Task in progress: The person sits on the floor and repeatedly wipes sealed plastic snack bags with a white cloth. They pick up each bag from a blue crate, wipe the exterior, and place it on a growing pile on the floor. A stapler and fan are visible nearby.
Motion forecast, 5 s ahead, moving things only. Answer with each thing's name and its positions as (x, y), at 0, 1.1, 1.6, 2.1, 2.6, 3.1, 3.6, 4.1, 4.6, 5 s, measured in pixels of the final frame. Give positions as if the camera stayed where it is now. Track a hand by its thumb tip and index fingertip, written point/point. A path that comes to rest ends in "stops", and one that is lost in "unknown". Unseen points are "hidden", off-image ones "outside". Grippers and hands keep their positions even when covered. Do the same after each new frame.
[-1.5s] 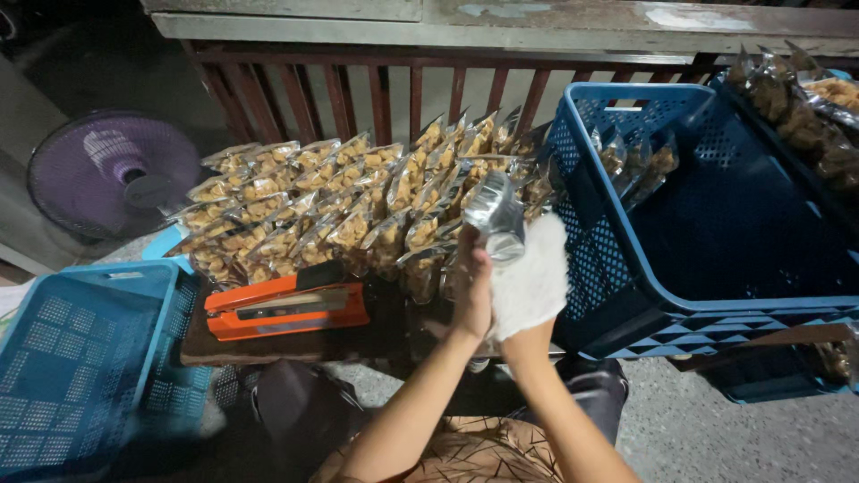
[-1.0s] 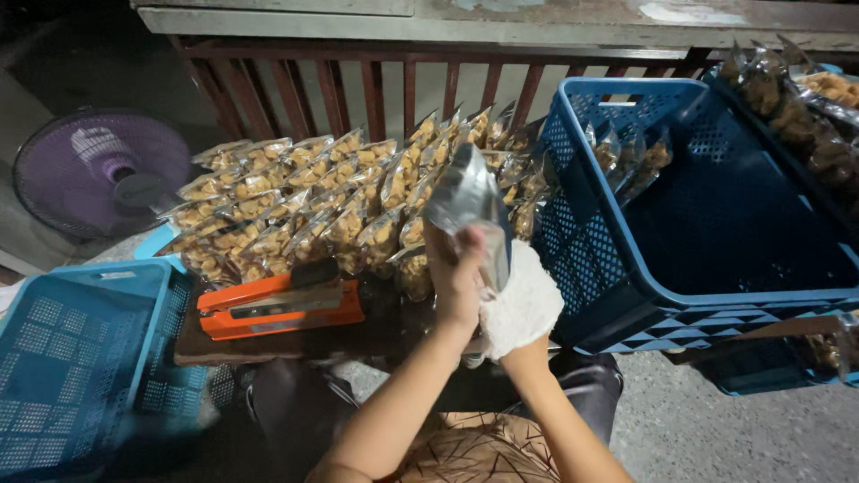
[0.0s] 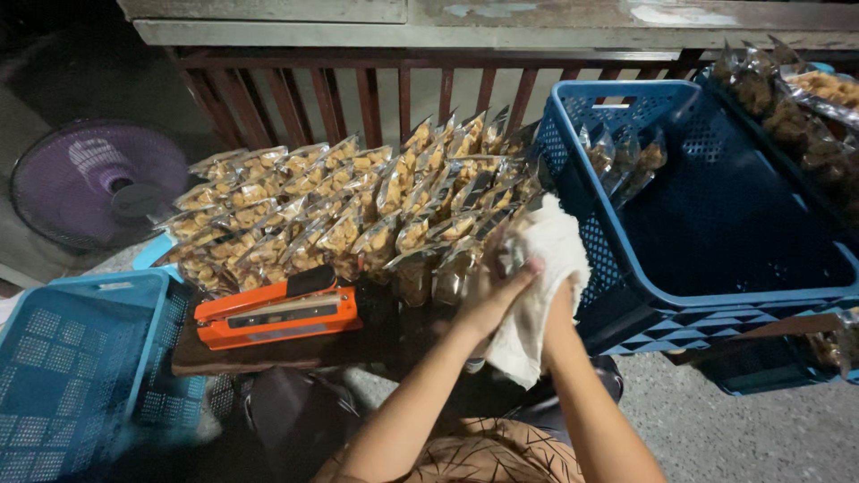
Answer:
white cloth: (541, 279) (509, 316) (566, 248) (696, 132) (723, 132) (704, 135) (763, 83) (569, 308) (559, 289) (520, 323)
clear and silver snack bag: (506, 258) (474, 266) (487, 260) (487, 260) (487, 260) (487, 260) (487, 260) (487, 260) (487, 260) hidden
clear and silver snack bag: (584, 142) (584, 142) (584, 142) (579, 140) (576, 138) (574, 137) (681, 105) (514, 309) (494, 380) (492, 406)
left hand: (533, 267)/(506, 222) (494, 265)/(504, 250) (553, 219)/(550, 199) (641, 86)/(622, 96) (706, 95)/(685, 101) (580, 152)/(575, 149) (686, 76)/(712, 63) (541, 225)/(534, 223) (495, 281)/(494, 282) (492, 306)/(492, 286)
right hand: (521, 244)/(512, 241) (510, 277)/(512, 261) (587, 249)/(588, 181) (831, 116)/(773, 95) (814, 96)/(796, 65) (760, 116)/(757, 91) (727, 125)/(725, 108) (571, 258)/(564, 246) (606, 292)/(579, 293) (518, 341)/(531, 307)

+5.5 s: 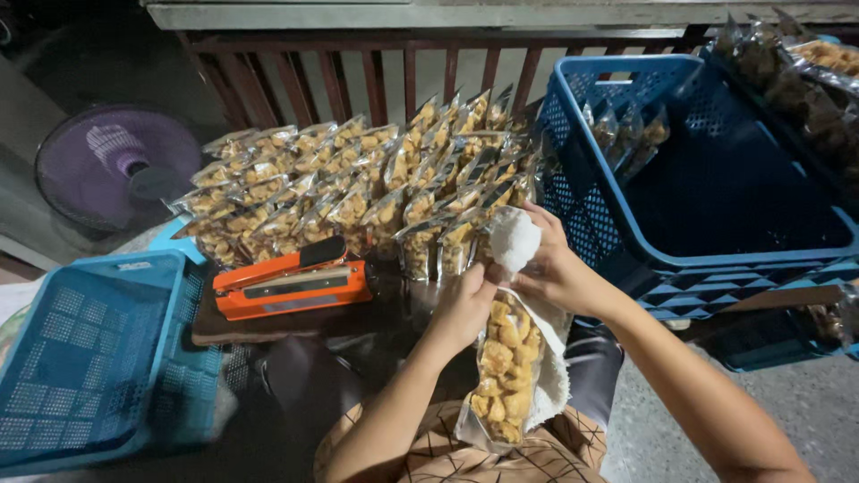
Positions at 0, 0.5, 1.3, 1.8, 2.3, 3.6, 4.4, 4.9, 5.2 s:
white cloth: (530, 288) (532, 299) (553, 219) (527, 287) (513, 293) (499, 242) (513, 308) (524, 277) (530, 324)
clear and silver snack bag: (505, 365) (504, 359) (485, 249) (479, 276) (498, 246) (476, 233) (496, 213) (505, 246) (530, 240)
left hand: (498, 273)/(498, 274) (494, 268)/(493, 272) (494, 232)/(494, 219) (490, 222)/(502, 219) (461, 181)/(468, 182) (501, 242)/(507, 224) (471, 214)/(464, 211) (516, 259)/(513, 221) (530, 229)/(523, 206)
right hand: (510, 286)/(501, 251) (520, 285)/(519, 268) (583, 228)/(563, 216) (523, 243)/(521, 225) (528, 253)/(526, 237) (504, 240)/(512, 210) (550, 290)/(541, 274) (528, 250)/(532, 217) (526, 292)/(541, 258)

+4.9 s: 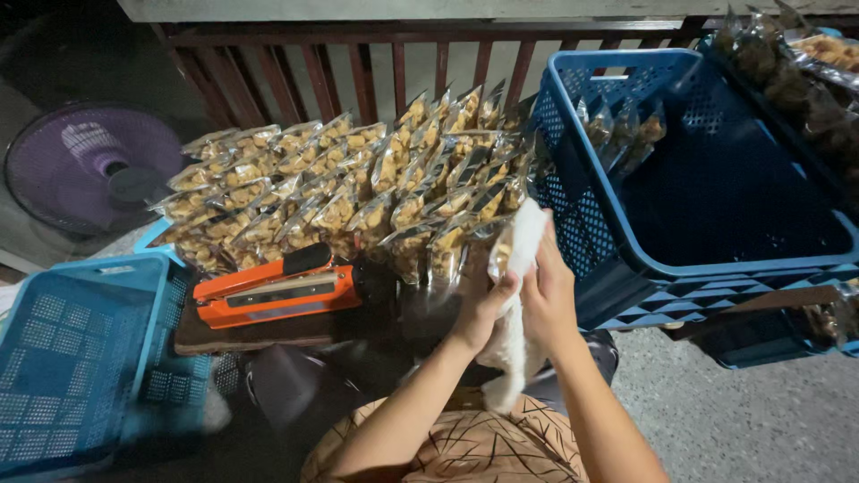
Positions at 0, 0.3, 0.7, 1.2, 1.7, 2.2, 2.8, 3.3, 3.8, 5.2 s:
white cloth: (518, 288) (526, 333) (514, 329) (513, 312) (523, 296) (515, 284) (589, 171) (668, 110) (756, 128) (572, 294)
clear and silver snack bag: (498, 255) (525, 246) (521, 247) (528, 233) (530, 215) stops
clear and silver snack bag: (581, 115) (581, 115) (581, 115) (581, 115) (581, 115) (581, 115) hidden hidden (568, 135) (477, 354)
left hand: (508, 272)/(506, 228) (523, 238)/(516, 211) (519, 244)/(522, 227) (528, 230)/(531, 216) (500, 260)/(507, 233) (489, 254)/(498, 238) (608, 102)/(617, 90) outside (591, 112)/(585, 104) (490, 253)/(485, 261)
right hand: (522, 260)/(526, 224) (522, 299)/(537, 264) (534, 273)/(519, 269) (546, 246)/(533, 240) (548, 230)/(533, 220) (539, 253)/(524, 243) (643, 134)/(621, 100) (745, 21)/(708, 17) (838, 90)/(803, 82) (553, 279)/(548, 264)

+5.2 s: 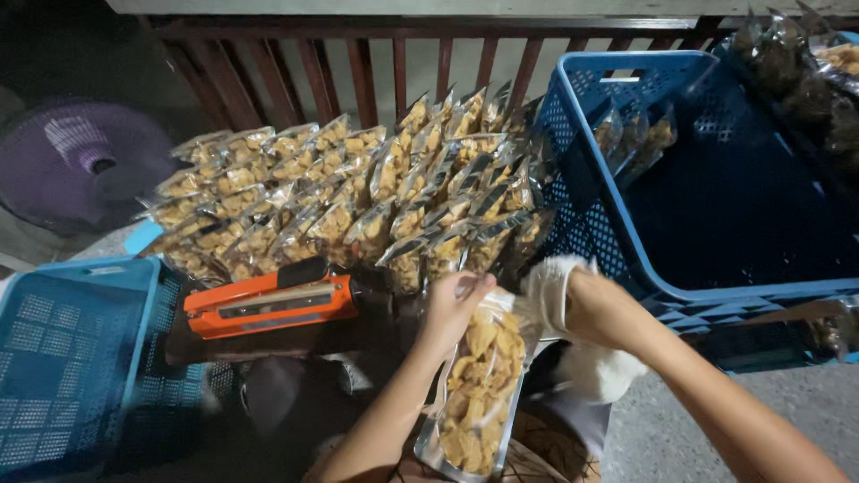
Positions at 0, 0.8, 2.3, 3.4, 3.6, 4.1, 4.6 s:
white cloth: (577, 329) (524, 304) (556, 329) (544, 292) (552, 273) (520, 270) (521, 241)
clear and silver snack bag: (476, 386) (479, 404) (480, 331) (498, 293) (507, 295) (492, 256) (489, 207)
left hand: (490, 283)/(485, 290) (486, 303)/(485, 288) (486, 262)/(494, 250) (468, 199)/(467, 196) (513, 253)/(489, 236) (503, 282)/(494, 243) (494, 235)/(490, 224)
right hand: (557, 312)/(552, 295) (526, 329)/(522, 294) (548, 281)/(548, 265) (542, 286)/(505, 273) (550, 280)/(523, 263) (497, 274)/(510, 240) (488, 260)/(504, 226)

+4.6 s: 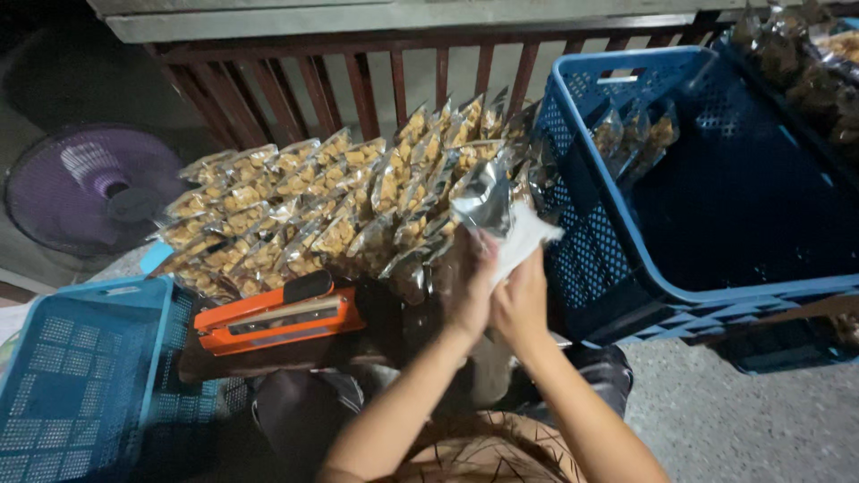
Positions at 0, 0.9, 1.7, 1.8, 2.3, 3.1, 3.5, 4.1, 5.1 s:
white cloth: (517, 248) (499, 301) (471, 329) (469, 338) (464, 336) (597, 302) (705, 217) (632, 213) (680, 210)
clear and silver snack bag: (483, 215) (446, 229) (444, 275) (442, 295) (418, 297) (417, 304) hidden hidden hidden
clear and silver snack bag: (607, 134) (607, 134) (607, 134) (607, 134) (607, 134) (607, 134) (607, 134) hidden (567, 258)
left hand: (489, 243)/(485, 232) (411, 236)/(456, 220) (450, 304)/(429, 260) (434, 316)/(429, 286) (402, 314)/(375, 286) (407, 309)/(384, 286) (497, 206)/(498, 183) (583, 137)/(590, 118) (596, 155)/(612, 133)
right hand: (484, 267)/(499, 234) (467, 322)/(469, 293) (467, 320)/(474, 289) (455, 322)/(468, 284) (460, 320)/(477, 285) (623, 281)/(620, 256) (803, 108)/(830, 97) (605, 143)/(617, 129) (695, 196)/(703, 176)

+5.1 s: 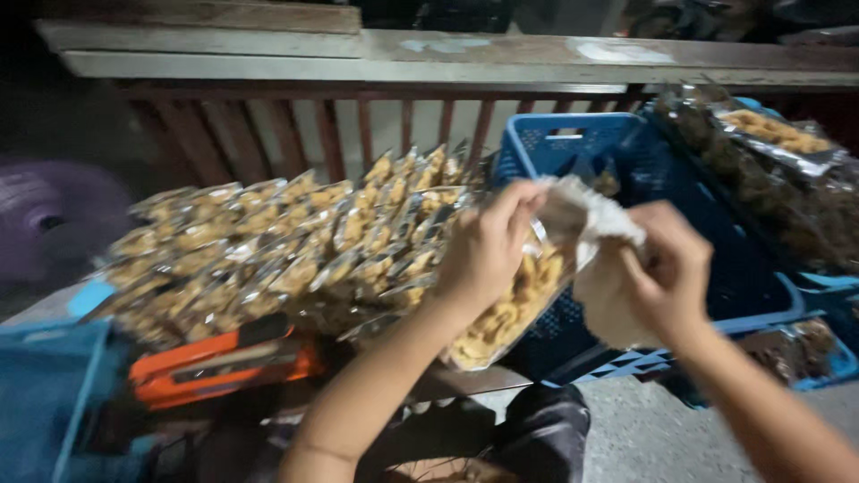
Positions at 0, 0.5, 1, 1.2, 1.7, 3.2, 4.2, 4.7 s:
white cloth: (601, 255) (553, 338) (556, 342) (561, 342) (548, 348) (409, 390) (461, 405) (463, 400)
clear and silver snack bag: (507, 298) (431, 404) (424, 432) (421, 436) (424, 378) (371, 383) (416, 386) (419, 374)
left hand: (528, 207)/(540, 189) (435, 335)/(429, 337) (419, 351)/(421, 336) (428, 355)/(436, 351) (426, 347)/(432, 348) (362, 330)/(362, 325) (426, 325)/(421, 323) (395, 299)/(405, 306)
right hand: (612, 243)/(617, 226) (488, 347)/(484, 354) (468, 394)/(444, 360) (453, 383)/(444, 350) (442, 382)/(440, 362) (372, 354)/(360, 310) (437, 351)/(432, 330) (483, 342)/(478, 329)

